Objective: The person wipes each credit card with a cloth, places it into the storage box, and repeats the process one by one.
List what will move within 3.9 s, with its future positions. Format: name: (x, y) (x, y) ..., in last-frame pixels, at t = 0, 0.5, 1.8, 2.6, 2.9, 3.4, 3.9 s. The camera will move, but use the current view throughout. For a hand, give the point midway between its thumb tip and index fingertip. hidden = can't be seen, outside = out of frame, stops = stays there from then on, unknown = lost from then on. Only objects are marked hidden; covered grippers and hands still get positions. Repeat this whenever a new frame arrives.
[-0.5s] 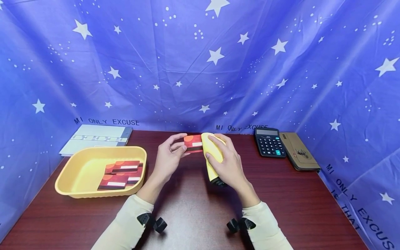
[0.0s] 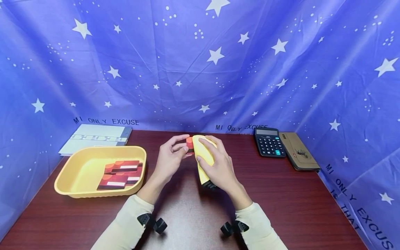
red credit card: (191, 143) (188, 144) (194, 144) (145, 143) (131, 148) (124, 157) (126, 167)
folded yellow cloth: (204, 160) (200, 161) (225, 156) (232, 157) stops
left hand: (192, 142) (192, 142) (185, 140) (132, 139) (118, 145) (112, 154) (117, 160)
right hand: (200, 149) (197, 150) (224, 144) (231, 144) stops

